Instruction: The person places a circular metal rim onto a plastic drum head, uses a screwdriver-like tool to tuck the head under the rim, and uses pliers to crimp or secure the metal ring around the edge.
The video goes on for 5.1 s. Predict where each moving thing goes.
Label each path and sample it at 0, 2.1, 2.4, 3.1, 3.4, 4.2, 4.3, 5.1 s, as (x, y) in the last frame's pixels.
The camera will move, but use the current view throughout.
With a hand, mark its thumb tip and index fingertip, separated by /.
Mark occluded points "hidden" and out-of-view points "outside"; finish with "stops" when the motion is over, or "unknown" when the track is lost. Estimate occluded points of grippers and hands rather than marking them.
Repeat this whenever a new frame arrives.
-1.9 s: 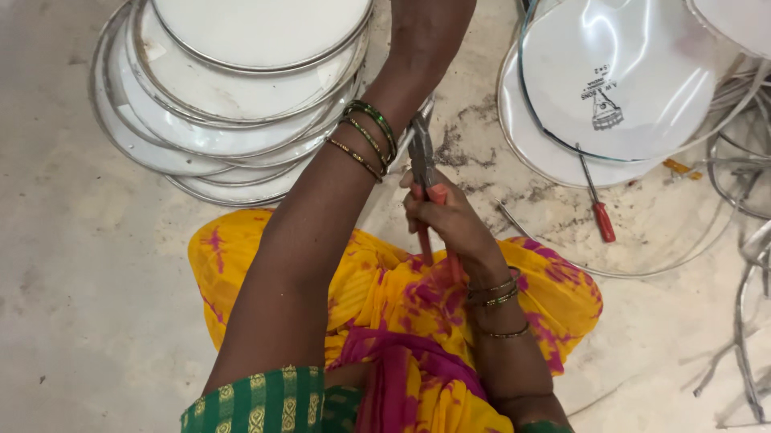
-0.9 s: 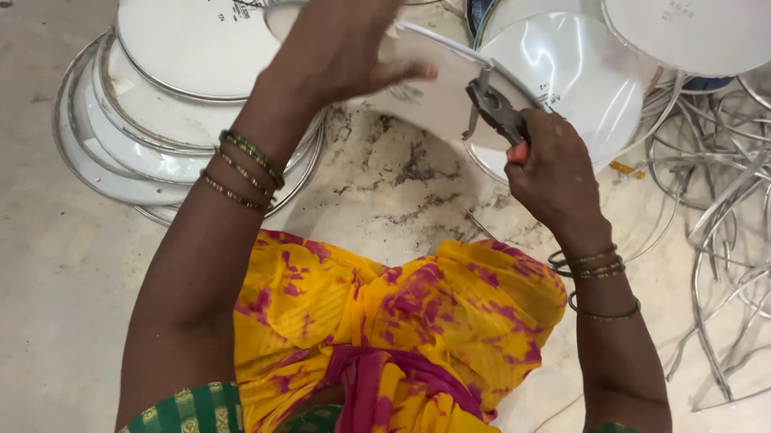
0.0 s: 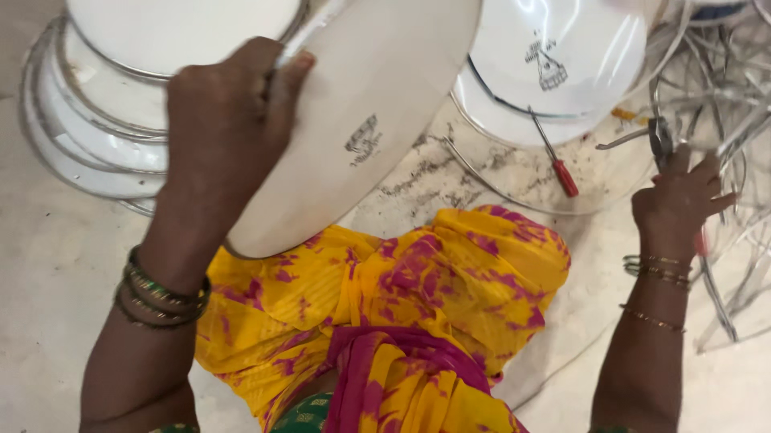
white drum head with metal rim: (355, 114) hidden (350, 125) (343, 160) (309, 107) (306, 189) (306, 188) (297, 198)
red-handled pliers: (677, 180) (596, 319) stops
orange and green screwdriver: hidden hidden hidden (474, 204) (432, 203) (556, 163) (604, 152) (358, 134)
short metal rim strip: (626, 138) (567, 221) stops
right hand: (659, 186)/(685, 149) (438, 286)/(446, 277) (479, 257)/(489, 253) (465, 218)/(466, 212) (414, 200)/(422, 201) (530, 166)/(548, 157) (568, 145)/(577, 141) (385, 159)/(366, 130)

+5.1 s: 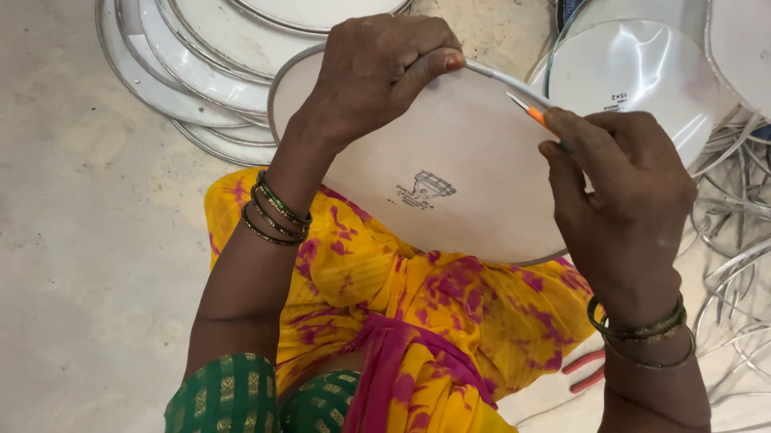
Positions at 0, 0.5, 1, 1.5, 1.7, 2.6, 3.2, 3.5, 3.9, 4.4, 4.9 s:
orange and green screwdriver: (538, 117) (526, 104) (520, 101) (525, 99) (525, 96) (521, 100) (513, 97) (525, 92) (529, 98) (516, 95) (519, 101)
right hand: (550, 149)/(558, 114) (533, 134)/(543, 105) (527, 121)/(533, 101) (547, 109)/(538, 94) (544, 111)/(538, 92) (533, 119)/(532, 96) (525, 119)/(525, 95) (543, 113)/(541, 87) (539, 120)/(540, 95) (527, 119)/(524, 91) (532, 123)/(527, 95)

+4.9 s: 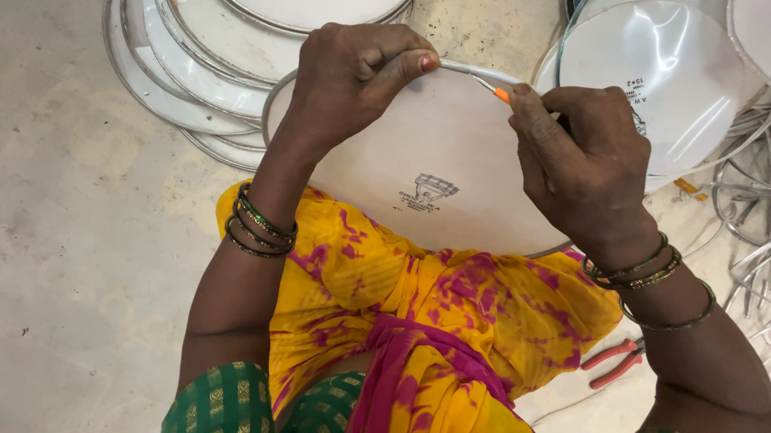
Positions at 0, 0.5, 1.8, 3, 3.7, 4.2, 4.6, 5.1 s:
white drum head with metal rim: (430, 160) (433, 160) (481, 176) (472, 174) (472, 173) stops
orange and green screwdriver: (505, 96) (504, 97) (538, 143) (530, 139) (531, 134) (522, 143) (522, 139) (529, 117)
left hand: (436, 57)/(428, 57) (437, 57)/(429, 57) (449, 127)/(450, 113) (450, 121)/(448, 110) (447, 118)/(446, 105) (445, 114)/(444, 103) (454, 106)/(448, 95) (459, 101)/(455, 91)
right hand: (521, 117)/(511, 90) (524, 116)/(512, 91) (560, 155)/(544, 130) (569, 183)/(544, 133) (557, 162)/(543, 128) (549, 168)/(534, 133) (547, 165)/(530, 125) (562, 132)/(540, 111)

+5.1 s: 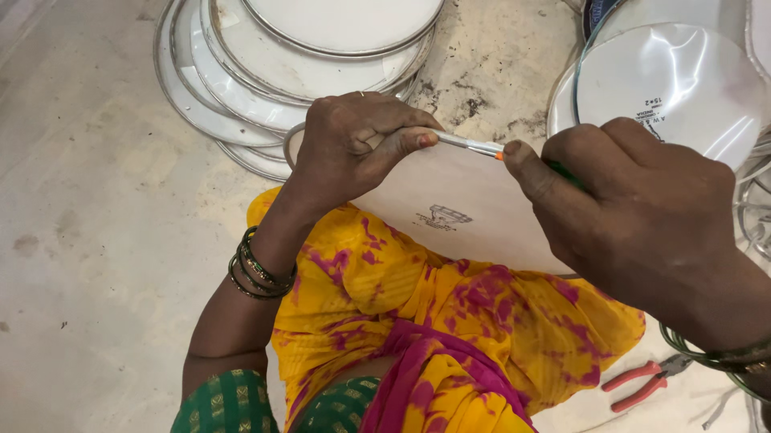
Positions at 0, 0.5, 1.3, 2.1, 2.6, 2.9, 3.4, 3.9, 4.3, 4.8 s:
white drum head with metal rim: (454, 201) (458, 205) (447, 233) (449, 222) (456, 202) (456, 200) (452, 189) (447, 174) (454, 174) (455, 181)
orange and green screwdriver: (502, 156) (494, 162) (508, 245) (502, 224) (512, 186) (499, 186) (516, 156) (520, 108) (511, 84) (505, 81)
left hand: (439, 137)/(436, 126) (440, 147)/(441, 136) (418, 224)/(418, 205) (426, 199)/(426, 187) (432, 161)/(433, 147) (430, 163)/(429, 149) (430, 131)/(425, 127) (439, 57)/(426, 70) (446, 47)/(423, 69) (448, 48)/(428, 72)
right hand: (536, 171)/(512, 152) (541, 186)/(507, 153) (556, 254)/(517, 231) (545, 253)/(515, 207) (546, 225)/(520, 177) (538, 226)/(509, 180) (543, 188)/(525, 154) (536, 124)/(531, 108) (527, 105)/(521, 87) (522, 98)/(515, 84)

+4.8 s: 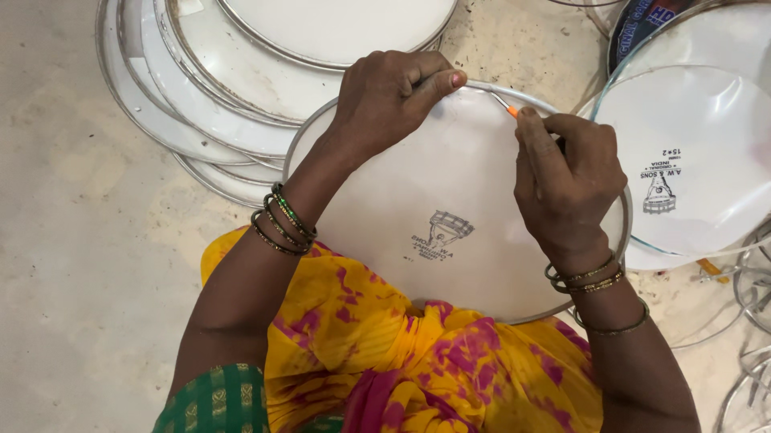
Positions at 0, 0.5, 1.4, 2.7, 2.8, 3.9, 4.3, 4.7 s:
orange and green screwdriver: (514, 112) (523, 109) (511, 108) (510, 111) (510, 111) (519, 131) stops
left hand: (462, 76)/(440, 96) (464, 85)/(443, 101) (452, 86)/(442, 97) (450, 88)/(431, 105) (452, 88)/(429, 107) (454, 98)/(439, 112) (454, 98)/(443, 111) (454, 96)/(447, 103)
right hand: (528, 129)/(524, 115) (545, 111)/(530, 96) (539, 108)/(516, 95) (517, 120)/(533, 119) (517, 120)/(534, 121) (538, 148)/(531, 130) (530, 148)/(527, 133) (527, 149)/(527, 137)

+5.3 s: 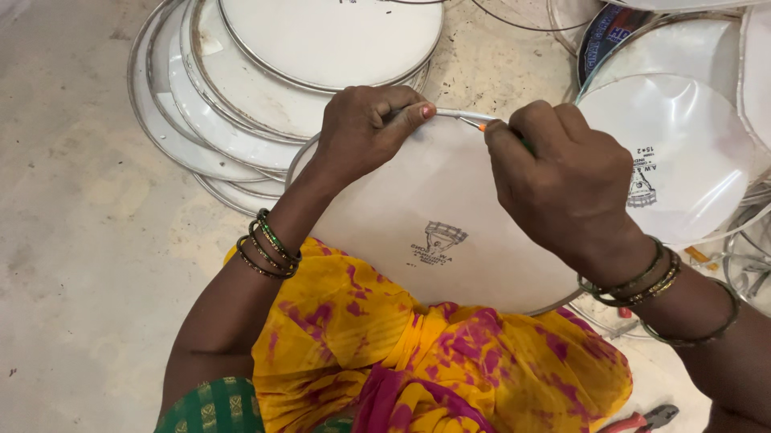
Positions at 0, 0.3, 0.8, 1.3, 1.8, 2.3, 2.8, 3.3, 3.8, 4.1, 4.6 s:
orange and green screwdriver: (484, 127) (499, 125) (481, 129) (482, 141) (497, 138) (476, 138) (473, 142) (469, 129) stops
left hand: (430, 107)/(424, 112) (430, 110)/(424, 116) (421, 110)/(418, 114) (417, 118)/(425, 125) (418, 116)/(404, 135) (414, 112)/(396, 138) (411, 113)/(396, 139) (411, 111)/(388, 137) (412, 108)/(393, 134) stops
right hand: (495, 130)/(496, 132) (495, 134)/(506, 123) (484, 137)/(516, 152) (486, 152)/(521, 154) (506, 149)/(500, 131) (496, 146)/(484, 134) (493, 153)/(480, 137) (490, 136)/(475, 126) stops

